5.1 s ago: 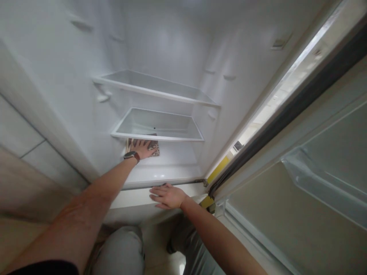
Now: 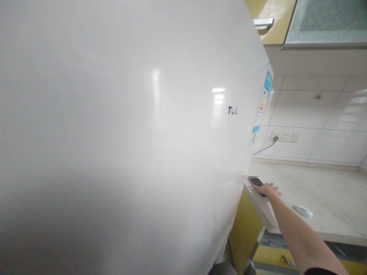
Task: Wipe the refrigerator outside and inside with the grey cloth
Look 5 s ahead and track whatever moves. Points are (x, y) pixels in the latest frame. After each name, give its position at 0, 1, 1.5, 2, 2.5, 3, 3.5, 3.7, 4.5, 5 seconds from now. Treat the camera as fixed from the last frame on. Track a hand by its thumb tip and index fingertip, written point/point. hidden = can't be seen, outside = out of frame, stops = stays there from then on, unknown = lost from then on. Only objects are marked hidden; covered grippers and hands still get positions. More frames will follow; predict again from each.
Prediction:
grey patterned cloth: hidden (149, 222) (170, 199) (174, 196) (175, 189) (178, 174) (180, 175) (181, 180) (187, 177) (190, 174)

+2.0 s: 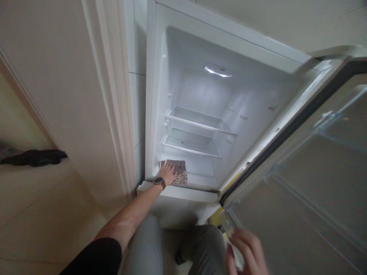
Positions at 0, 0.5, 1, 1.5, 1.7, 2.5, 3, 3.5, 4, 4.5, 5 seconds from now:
grey patterned cloth: (174, 172) (173, 164) (175, 149) (177, 150) (179, 156) (185, 153) (187, 151) (190, 162) (191, 161) (196, 152) (198, 157)
left hand: (177, 172)/(175, 165) (176, 164)/(172, 157) (179, 150)/(175, 145) (181, 154)/(177, 149) (182, 159)/(178, 153) (189, 156)/(186, 151) (191, 155)/(188, 150) (192, 164)/(190, 159) (172, 166)/(172, 160) stops
right hand: (207, 222)/(207, 214) (199, 172)/(198, 170) (198, 172)/(199, 168) (198, 172)/(198, 168) (198, 172)/(199, 168) (198, 173)/(198, 168) (199, 173)/(198, 169) (200, 171)/(200, 165) (192, 170)/(189, 164) (191, 155)/(194, 151) (196, 159)/(197, 156)

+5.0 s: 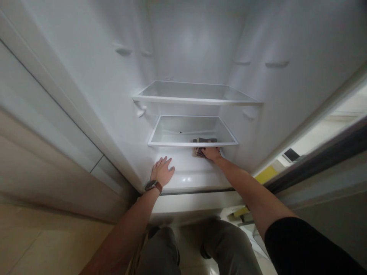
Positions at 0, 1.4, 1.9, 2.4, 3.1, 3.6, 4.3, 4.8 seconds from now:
grey patterned cloth: (205, 147) hidden hidden (154, 160) (153, 160) (153, 159) (152, 159) (166, 154)
left hand: (173, 168)/(171, 159) (189, 190)/(195, 180) (188, 192)/(193, 186) (189, 189)/(197, 181) stops

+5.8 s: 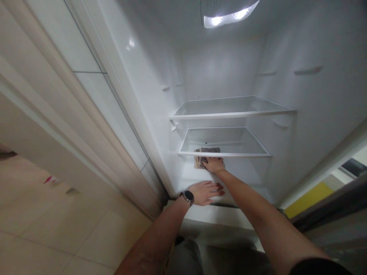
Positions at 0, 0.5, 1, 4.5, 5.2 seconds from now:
grey patterned cloth: (208, 158) (208, 157) (208, 157) (238, 140) (222, 144)
right hand: (203, 161)/(205, 157) (203, 161)/(205, 156) (203, 161)/(205, 156) (231, 138)/(236, 136) (220, 148)/(222, 142)

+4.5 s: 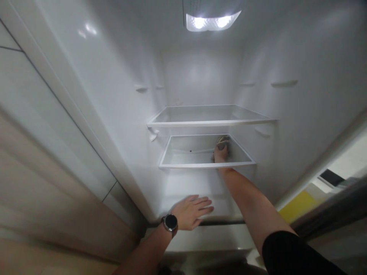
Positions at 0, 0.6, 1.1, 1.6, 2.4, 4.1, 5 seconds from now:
grey patterned cloth: (222, 147) (207, 153) (199, 145) (180, 156) (224, 165) hidden (225, 181)
right hand: (216, 146)/(220, 144) (205, 157)/(207, 150) (195, 146)/(200, 142) (179, 161)/(177, 156) (220, 169)/(217, 163) unknown

